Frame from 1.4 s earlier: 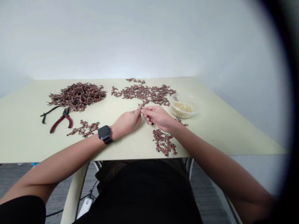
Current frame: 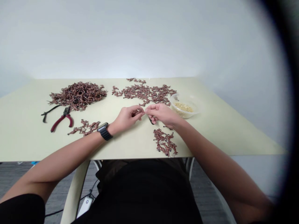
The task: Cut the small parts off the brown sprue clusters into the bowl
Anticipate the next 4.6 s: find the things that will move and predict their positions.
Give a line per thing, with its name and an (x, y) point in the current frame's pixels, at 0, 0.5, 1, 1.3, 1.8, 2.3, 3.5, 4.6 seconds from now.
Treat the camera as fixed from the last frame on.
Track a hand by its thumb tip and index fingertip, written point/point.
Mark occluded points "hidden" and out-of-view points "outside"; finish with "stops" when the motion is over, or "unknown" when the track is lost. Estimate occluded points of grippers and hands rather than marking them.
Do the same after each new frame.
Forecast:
left hand: (144, 113)/(144, 114) (145, 113)/(145, 112) (144, 112)/(143, 116) (145, 110)/(146, 114) (148, 114)/(145, 119) (147, 115)/(144, 121) (142, 113)/(145, 114) (145, 114)/(143, 119)

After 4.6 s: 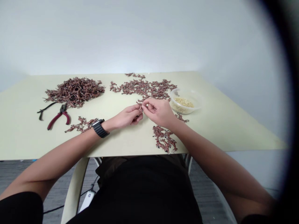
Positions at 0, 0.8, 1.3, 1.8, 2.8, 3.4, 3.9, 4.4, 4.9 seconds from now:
left hand: (144, 110)/(141, 115) (142, 111)/(146, 102) (147, 110)/(144, 113) (146, 110)/(145, 113) (146, 110)/(145, 112) (146, 110)/(145, 111) (148, 111)/(146, 114) (146, 111)/(143, 113) (147, 111)/(145, 115)

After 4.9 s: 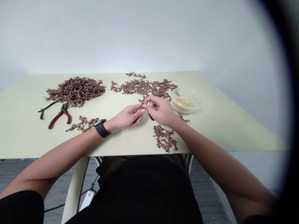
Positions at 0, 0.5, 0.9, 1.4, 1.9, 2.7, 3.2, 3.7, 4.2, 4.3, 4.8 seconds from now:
black-handled pliers: (150, 113) (150, 113) (150, 113) (150, 113) (150, 113) (151, 110) (151, 109) (146, 103) (144, 103) (145, 103) (149, 98)
small brown plastic piece: (142, 107) (142, 106) (142, 107) (142, 106) (141, 106) (143, 106) (137, 101) (138, 102) (137, 102) (137, 102) (134, 100)
left hand: (148, 111)/(146, 114) (145, 111)/(146, 106) (147, 109)/(145, 114) (147, 107)/(142, 115) (146, 110)/(146, 110) (145, 111)/(147, 103) (143, 103)/(141, 105) (145, 105)/(143, 110) (145, 105)/(139, 115) (145, 105)/(139, 115) (141, 103)/(144, 105)
right hand: (144, 106)/(145, 107) (141, 105)/(146, 109) (144, 106)/(145, 107) (147, 107)/(146, 108) (142, 104)/(144, 107) (142, 104)/(149, 108) (150, 114)/(158, 116) (156, 93)/(158, 104) (140, 116)/(145, 95) (141, 115)/(145, 96) (148, 103)/(149, 102)

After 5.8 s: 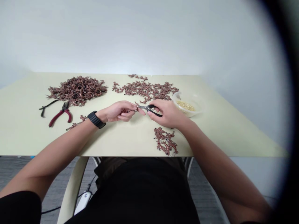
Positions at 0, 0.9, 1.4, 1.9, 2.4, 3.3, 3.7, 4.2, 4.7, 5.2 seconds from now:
black-handled pliers: (150, 109) (148, 108) (149, 103) (150, 105) (150, 108) (150, 109) (150, 109) stops
small brown plastic piece: (136, 108) (136, 103) (136, 99) (137, 103) (137, 106) (138, 106) (137, 107) (137, 103) stops
left hand: (137, 108)/(142, 115) (140, 106)/(141, 111) (141, 101)/(142, 103) (139, 103)/(144, 108) (137, 106)/(139, 114) (137, 107)/(140, 115) (138, 108)/(135, 115) (139, 105)/(141, 110) (140, 104)/(138, 110) (140, 105)/(143, 102)
right hand: (149, 113)/(149, 109) (146, 111)/(152, 113) (147, 105)/(150, 109) (150, 110)/(151, 106) (150, 113)/(149, 106) (150, 114)/(148, 106) (150, 114)/(149, 106) (147, 112)/(150, 111) (147, 110)/(151, 111) (147, 108)/(153, 114)

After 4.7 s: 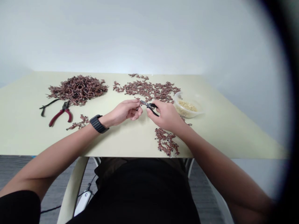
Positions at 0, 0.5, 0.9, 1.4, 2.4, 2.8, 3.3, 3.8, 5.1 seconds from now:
black-handled pliers: (150, 106) (151, 106) (155, 102) (153, 108) (153, 111) (151, 109) (150, 106) (148, 107) (153, 104)
small brown plastic piece: (139, 102) (140, 101) (139, 100) (137, 108) (138, 110) (139, 104) (139, 103) stops
left hand: (141, 104)/(139, 110) (142, 105)/(144, 102) (141, 101)/(145, 104) (137, 107)/(145, 114) (137, 109)/(143, 117) (140, 106)/(142, 111) (140, 102)/(146, 102) (139, 105)/(144, 93) (142, 101)/(147, 100)
right hand: (148, 110)/(153, 111) (148, 108)/(154, 114) (152, 106)/(156, 107) (152, 114)/(151, 108) (151, 116)/(152, 113) (149, 113)/(155, 114) (147, 109)/(153, 114) (147, 107)/(151, 115) (150, 109)/(153, 109)

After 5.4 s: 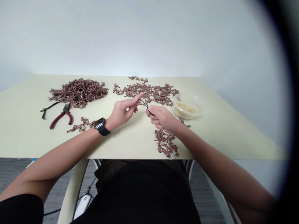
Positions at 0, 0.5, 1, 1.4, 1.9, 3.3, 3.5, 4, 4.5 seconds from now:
black-handled pliers: (148, 108) (153, 106) (154, 107) (147, 108) (153, 106) (153, 106) (153, 107) (156, 103) (153, 107)
left hand: (140, 106)/(144, 96) (140, 102)/(141, 108) (140, 103)/(141, 109) (141, 106)/(144, 98) (140, 101)/(143, 105) (139, 102)/(140, 109) (140, 103)/(142, 109) (139, 100)/(143, 100) (141, 103)/(141, 108)
right hand: (148, 107)/(150, 115) (151, 111)/(153, 107) (152, 111)/(153, 109) (147, 107)/(150, 116) (151, 110)/(154, 109) (151, 112)/(152, 109) (151, 112)/(152, 110) (153, 107)/(155, 110) (151, 112)/(152, 110)

